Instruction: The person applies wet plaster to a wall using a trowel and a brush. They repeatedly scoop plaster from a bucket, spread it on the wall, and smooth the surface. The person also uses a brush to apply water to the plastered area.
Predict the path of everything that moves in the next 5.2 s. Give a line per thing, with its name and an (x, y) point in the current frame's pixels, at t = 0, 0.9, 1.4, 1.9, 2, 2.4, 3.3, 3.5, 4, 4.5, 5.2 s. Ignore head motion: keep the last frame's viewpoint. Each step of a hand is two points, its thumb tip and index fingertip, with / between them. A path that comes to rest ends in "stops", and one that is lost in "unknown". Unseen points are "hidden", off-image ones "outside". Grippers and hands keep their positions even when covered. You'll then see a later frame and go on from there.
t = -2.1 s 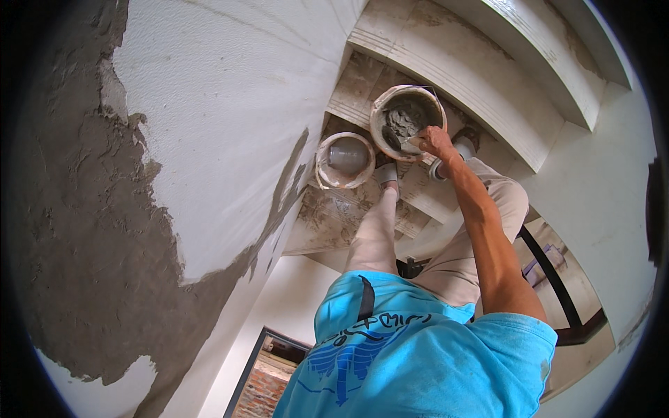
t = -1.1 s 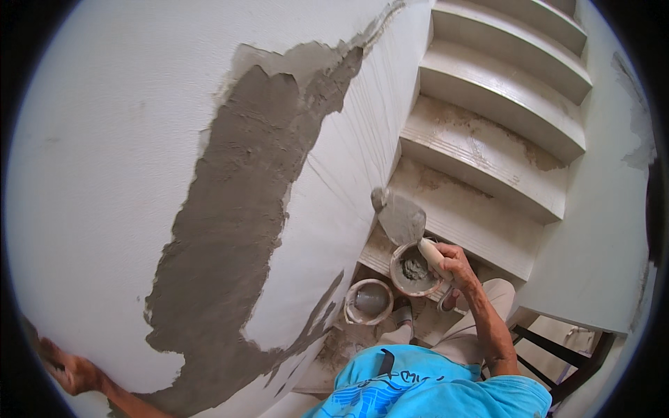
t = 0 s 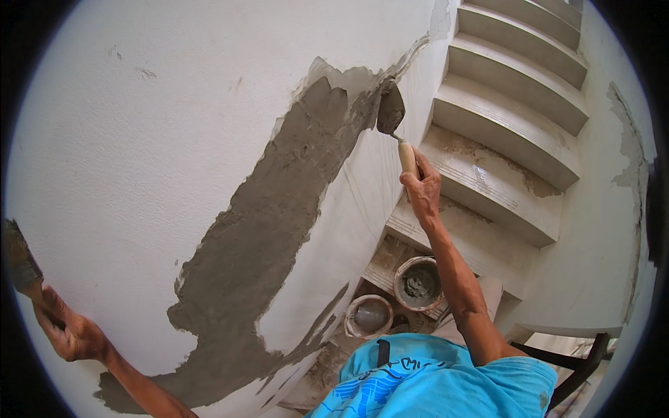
pointed trowel with pale handle: (391, 122) (355, 134) (376, 131) (367, 134) (366, 128) (343, 148) (354, 150) (349, 126) (346, 150) (348, 142) (330, 163)
right hand: (406, 178)/(409, 150) (369, 198)/(382, 158) (391, 186)/(402, 151) (385, 190)/(398, 152) (382, 186)/(396, 147) (370, 213)/(378, 170) (385, 204)/(389, 161) (375, 188)/(383, 147) (378, 208)/(383, 167) (389, 191)/(388, 148) (374, 214)/(373, 173)

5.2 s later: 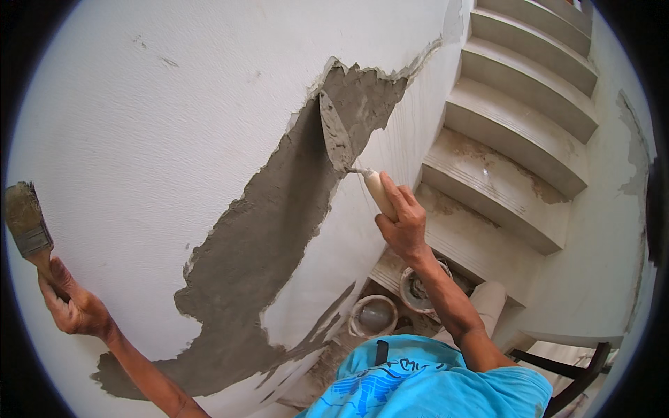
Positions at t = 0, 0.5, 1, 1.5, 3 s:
pointed trowel with pale handle: (343, 159) (330, 162) (327, 166) (325, 170) (320, 205)
right hand: (384, 212)/(385, 171) (377, 211)/(375, 175) (373, 218)/(370, 181) (376, 220)/(371, 183) (370, 243)/(364, 212)

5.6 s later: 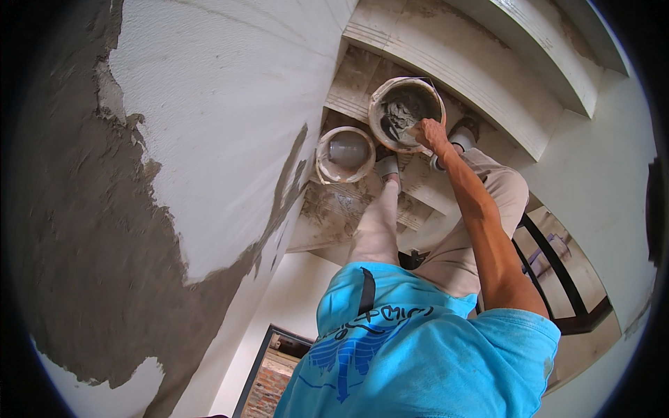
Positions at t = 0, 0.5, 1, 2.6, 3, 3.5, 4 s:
pointed trowel with pale handle: (407, 133) (400, 130) (396, 120) hidden hidden hidden hidden
right hand: (416, 132)/(418, 130) (431, 139)/(424, 132) (468, 160)/(438, 137) unknown

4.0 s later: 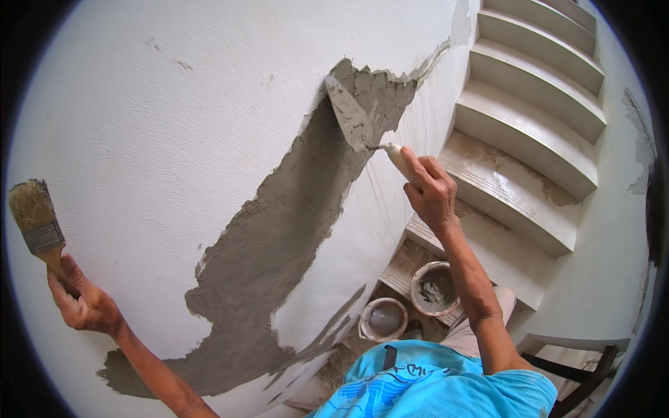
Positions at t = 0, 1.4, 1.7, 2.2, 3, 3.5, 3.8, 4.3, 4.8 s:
pointed trowel with pale handle: (361, 136) (352, 156) (377, 165) (397, 127) (366, 175) (395, 126) (383, 124) (401, 129) (375, 146)
right hand: (414, 183)/(406, 148) (406, 197)/(398, 165) (414, 214)/(414, 177) (415, 177)/(425, 144) (405, 215)/(406, 179) (412, 177)/(424, 147) (399, 180)/(409, 147) (419, 182)/(429, 148) (409, 193)/(414, 157)

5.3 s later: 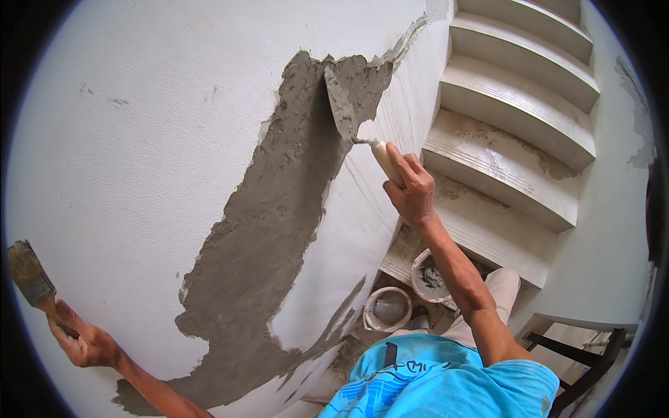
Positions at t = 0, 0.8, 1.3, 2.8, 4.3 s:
pointed trowel with pale handle: (347, 127) (360, 132) (344, 149) (329, 119) (364, 131)
right hand: (393, 181)/(391, 143) (397, 186)/(399, 149) (393, 193)/(389, 159) (382, 175)/(376, 139) (394, 187)/(398, 151)

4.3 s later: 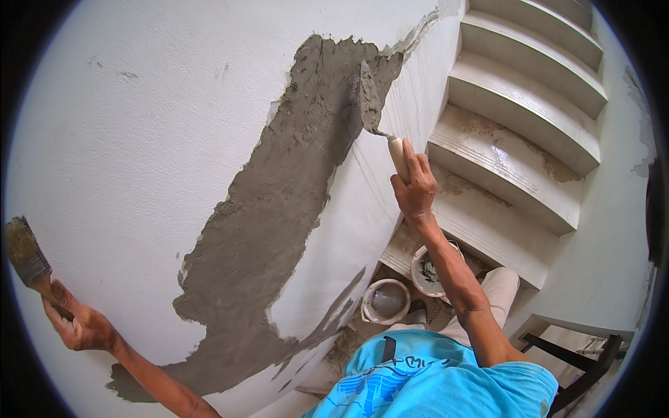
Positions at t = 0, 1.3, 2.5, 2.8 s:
pointed trowel with pale handle: (371, 120) (357, 126) (348, 158) (333, 169)
right hand: (399, 177)/(405, 141) (384, 190)/(391, 152) (376, 218)/(380, 179) (370, 225)/(371, 189)

